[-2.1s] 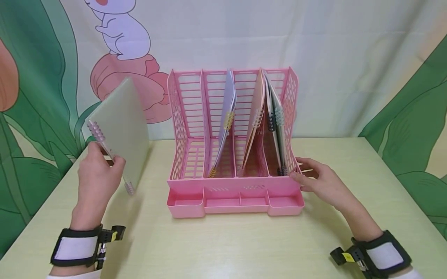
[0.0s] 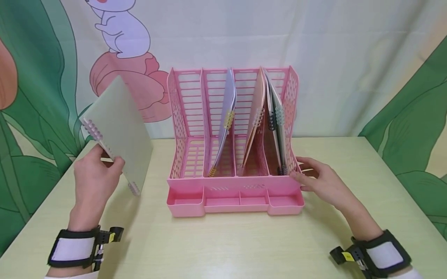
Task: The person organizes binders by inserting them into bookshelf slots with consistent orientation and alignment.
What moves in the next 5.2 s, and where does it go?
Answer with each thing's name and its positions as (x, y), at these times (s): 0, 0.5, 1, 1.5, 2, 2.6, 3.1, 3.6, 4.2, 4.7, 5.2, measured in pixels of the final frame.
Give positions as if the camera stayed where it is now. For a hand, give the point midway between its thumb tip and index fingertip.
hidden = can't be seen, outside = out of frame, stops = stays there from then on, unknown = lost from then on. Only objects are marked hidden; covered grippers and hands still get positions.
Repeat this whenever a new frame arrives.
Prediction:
light green binder notebook: (122, 130) (121, 129) (122, 127) (122, 124) (122, 119) (119, 112) (117, 108) (115, 107) (119, 108) (136, 104) (148, 100)
left hand: (125, 149) (126, 147) (128, 146) (127, 145) (128, 144) (126, 143) (126, 139) (127, 141) (130, 144) (142, 138) (151, 130)

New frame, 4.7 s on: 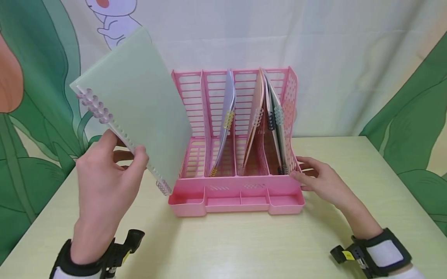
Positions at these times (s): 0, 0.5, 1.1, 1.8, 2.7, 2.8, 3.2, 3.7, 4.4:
light green binder notebook: (138, 106) (149, 101) (160, 98) (168, 98) (168, 98) (168, 98) (167, 97) (174, 100) (179, 104)
left hand: (143, 139) (153, 131) (161, 127) (159, 123) (154, 121) (154, 121) (154, 120) (162, 117) (167, 119)

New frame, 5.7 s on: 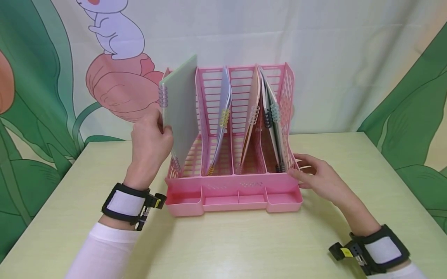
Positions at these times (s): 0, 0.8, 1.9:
left hand: (170, 122) (173, 126) (176, 133)

